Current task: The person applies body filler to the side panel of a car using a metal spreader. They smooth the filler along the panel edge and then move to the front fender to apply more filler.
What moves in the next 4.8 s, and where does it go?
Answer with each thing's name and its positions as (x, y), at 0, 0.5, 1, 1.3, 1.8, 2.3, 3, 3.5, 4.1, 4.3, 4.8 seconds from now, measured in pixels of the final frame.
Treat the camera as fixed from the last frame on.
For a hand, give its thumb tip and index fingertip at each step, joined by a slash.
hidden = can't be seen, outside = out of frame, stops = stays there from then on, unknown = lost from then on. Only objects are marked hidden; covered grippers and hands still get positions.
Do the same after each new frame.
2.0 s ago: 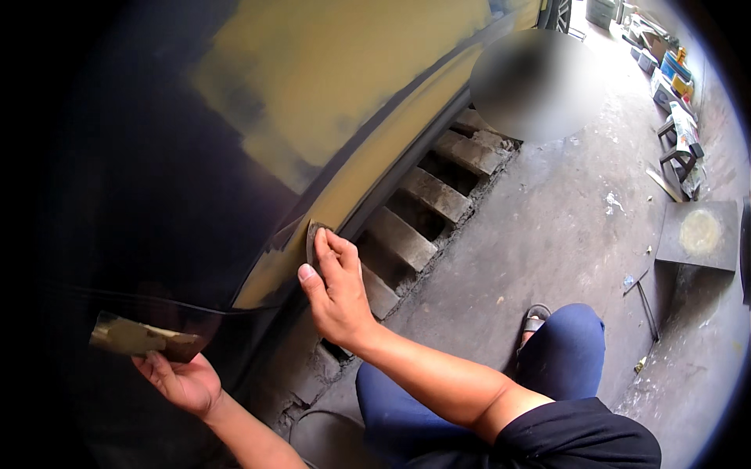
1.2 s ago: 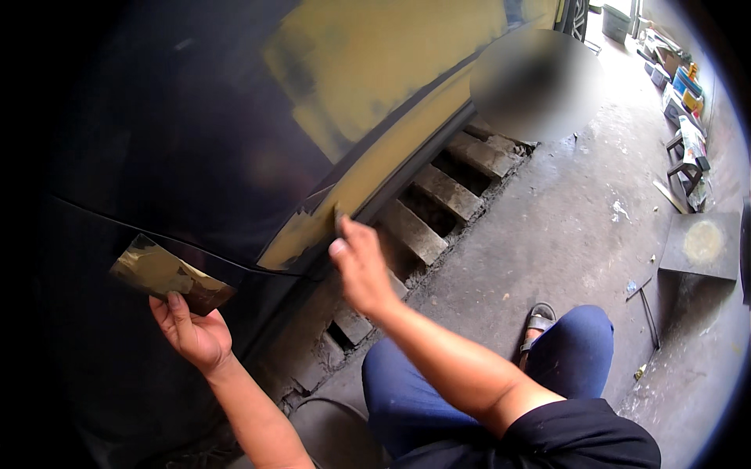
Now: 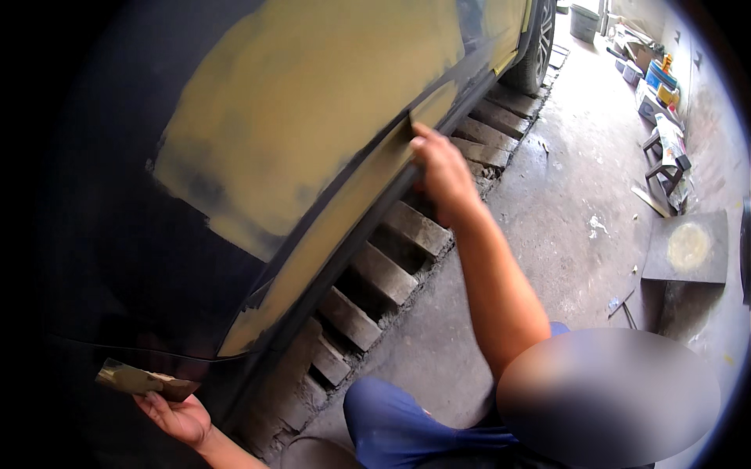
metal spreader with a lump of filler: (147, 381) (146, 370) (141, 390) (137, 395) (161, 381) (256, 325) (514, 184) hidden hidden hidden hidden
metal spreader with a filler-coated edge: (414, 134) (290, 301) (475, 127) (472, 119) (478, 138) (464, 113) hidden hidden hidden hidden hidden
left hand: (146, 396)/(133, 371) (145, 386)/(133, 360) (137, 398)/(127, 378) (144, 400)/(130, 383) (188, 405)/(205, 397) (261, 358)/(246, 296) (441, 327)/(410, 138) unknown
right hand: (416, 143)/(415, 125) (299, 326)/(297, 286) (473, 104)/(463, 104) (471, 98)/(462, 107) (479, 116)/(465, 123) (486, 116)/(457, 121) unknown

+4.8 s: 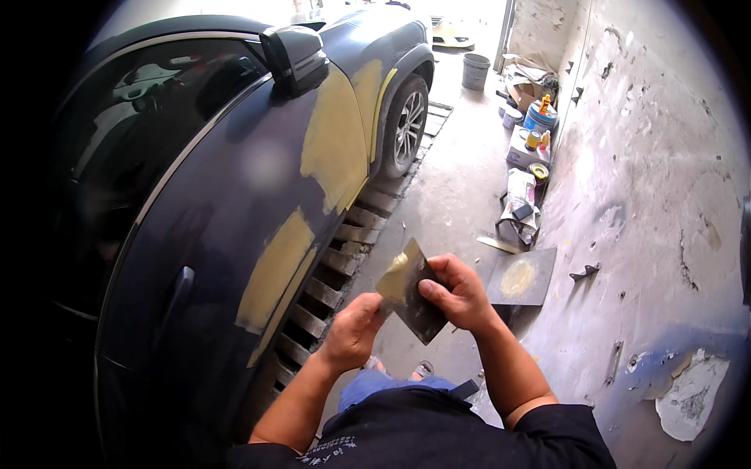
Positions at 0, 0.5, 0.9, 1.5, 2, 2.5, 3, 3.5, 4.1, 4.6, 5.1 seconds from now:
metal spreader with a lump of filler: (385, 300) (379, 220) (422, 155) (458, 107) (461, 86) (455, 77) (460, 84) (460, 91) (442, 82) (447, 64) (454, 60)
metal spreader with a filler-coated edge: (414, 290) (406, 195) (489, 180) (478, 130) (481, 102) (475, 84) (484, 99) (483, 103) (479, 100) (481, 87) (476, 73)
left hand: (380, 316)/(391, 297) (371, 220)/(382, 203) (415, 157)/(418, 149) (459, 109)/(454, 103) (460, 86)/(458, 84) (454, 75)/(449, 75) (460, 83)/(452, 81) (457, 90)/(455, 91) (440, 81)/(436, 81) (446, 63)/(444, 64) (454, 60)/(452, 60)
right hand: (422, 284)/(419, 270) (433, 214)/(412, 202) (495, 183)/(497, 171) (482, 136)/(476, 123) (480, 96)/(478, 100) (481, 94)/(470, 80) (490, 102)/(480, 98) (489, 106)/(479, 104) (485, 102)/(478, 102) (485, 88)/(479, 88) (479, 71)/(467, 69)

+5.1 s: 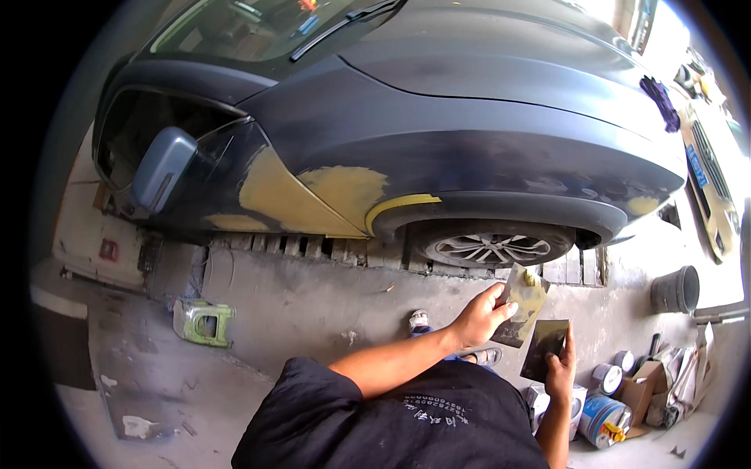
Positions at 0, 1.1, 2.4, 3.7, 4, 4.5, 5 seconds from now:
metal spreader with a lump of filler: (520, 305) (443, 302) (445, 315) (447, 302) (447, 301) (460, 312) (520, 315)
metal spreader with a filler-coated edge: (546, 349) (426, 345) (429, 357) (435, 349) (435, 348) (442, 352) (510, 356)
left hand: (514, 305)/(519, 300) (303, 183)/(298, 186) (314, 187)/(307, 191) (305, 183)/(299, 186) (296, 172)/(273, 158) (291, 170)/(270, 160) (329, 162)/(313, 146)
right hand: (550, 356)/(556, 327) (436, 337)/(437, 340) (438, 349)/(440, 353) (442, 340)/(446, 343) (443, 337)/(446, 342) (453, 344)/(454, 346) (515, 352)/(516, 351)

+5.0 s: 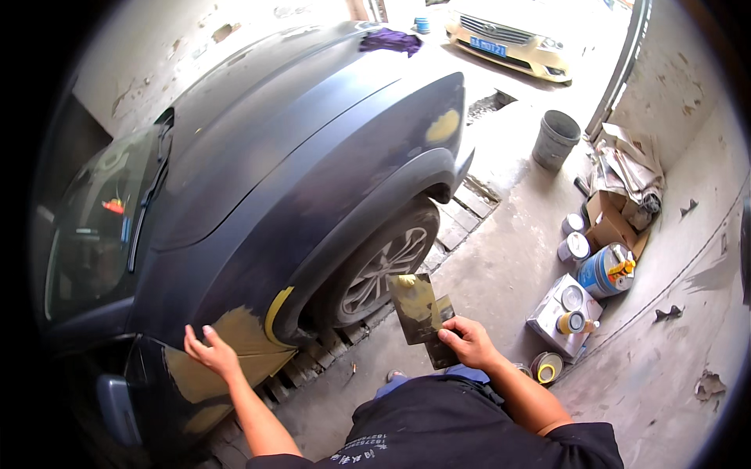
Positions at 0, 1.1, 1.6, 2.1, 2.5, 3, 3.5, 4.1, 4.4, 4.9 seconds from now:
metal spreader with a lump of filler: (415, 307) (528, 156) (498, 127) (466, 126) (439, 114) (285, 128) (284, 142) (284, 143) (282, 148) (281, 151)
metal spreader with a filler-coated edge: (441, 340) (550, 177) (524, 111) (482, 104) (487, 112) (449, 98) (403, 100) (401, 95) (405, 94) (405, 86)
left hand: (204, 328)/(186, 326) (529, 162)/(522, 159) (505, 137)/(496, 131) (478, 136)/(468, 129) (448, 127)/(442, 122) (284, 137)/(277, 128) (278, 149)/(272, 138) (278, 149)/(272, 138) (279, 151)/(268, 143) (279, 155)/(265, 145)
right hand: (441, 334)/(442, 332) (550, 175)/(550, 175) (547, 134)/(528, 111) (498, 124)/(482, 104) (496, 126)/(480, 106) (462, 109)/(439, 95) (417, 111)/(395, 98) (419, 107)/(392, 95) (423, 106)/(395, 96) (422, 97)/(397, 87)

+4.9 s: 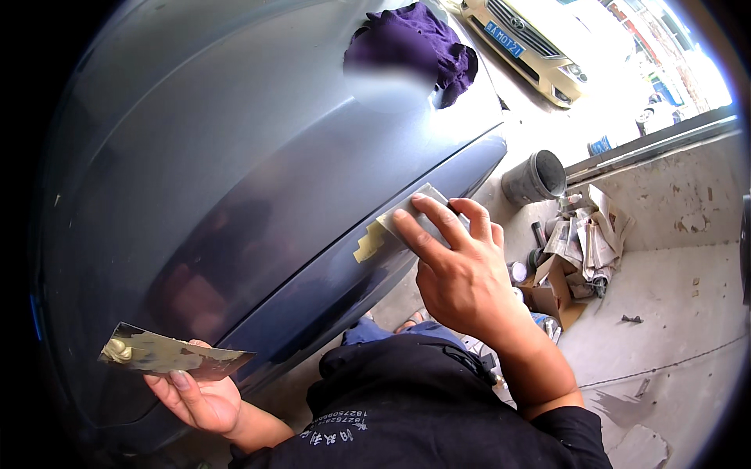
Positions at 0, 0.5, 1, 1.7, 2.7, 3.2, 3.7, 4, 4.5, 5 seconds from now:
metal spreader with a lump of filler: (174, 353) (174, 351) (175, 350) (182, 346) (203, 330) (208, 341) (203, 338) (204, 342) (208, 330) (469, 302)
metal spreader with a filler-coated edge: (418, 218) (415, 218) (405, 239) (401, 274) (440, 224) (392, 240) (425, 227) (387, 267) (391, 265) (524, 345)
left hand: (176, 373)/(144, 338) (176, 372)/(145, 336) (176, 371)/(148, 334) (186, 382)/(165, 343) (199, 355)/(169, 320) (207, 363)/(175, 317) (199, 358)/(176, 320) (207, 364)/(175, 319) (202, 354)/(181, 321) (469, 331)/(465, 304)
right hand: (440, 262)/(401, 220) (433, 263)/(399, 218) (425, 280)/(386, 241) (418, 324)/(385, 282) (439, 263)/(431, 215) (395, 285)/(382, 232) (426, 266)/(423, 218) (385, 309)/(380, 257) (394, 306)/(386, 259) (520, 385)/(534, 355)

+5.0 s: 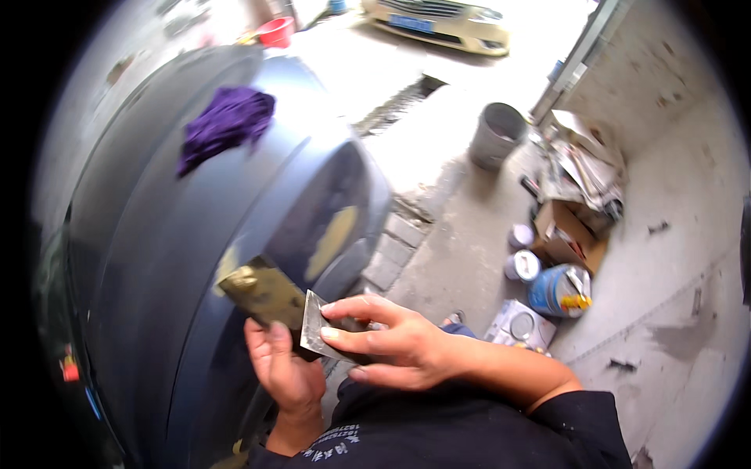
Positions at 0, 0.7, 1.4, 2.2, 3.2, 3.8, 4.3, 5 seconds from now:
metal spreader with a lump of filler: (268, 299) (568, 233) (561, 144) (558, 146) (497, 182) (501, 177) (499, 169) (505, 178)
metal spreader with a filler-coated edge: (324, 328) (577, 282) (571, 162) (567, 161) (506, 176) (510, 169) (510, 165) (516, 175)
small round can of filler: (520, 237) (520, 237) (520, 237) (520, 237) (519, 232) (507, 223) (504, 213) (512, 207)
round metal can lid: (522, 234) (522, 234) (522, 234) (522, 234) (522, 232) (510, 220) (509, 210) (520, 221)
left hand: (274, 323)/(272, 302) (565, 233)/(566, 227) (557, 149)/(562, 136) (554, 139)/(556, 143) (494, 179)/(497, 178) (498, 174)/(500, 174) (497, 168)/(499, 166) (503, 174)/(505, 175)
right hand: (360, 373)/(328, 338) (585, 271)/(571, 269) (577, 161)/(577, 166) (571, 173)/(571, 159) (511, 234)/(528, 231) (502, 224)/(516, 219) (500, 213)/(515, 207) (518, 220)/(513, 221)

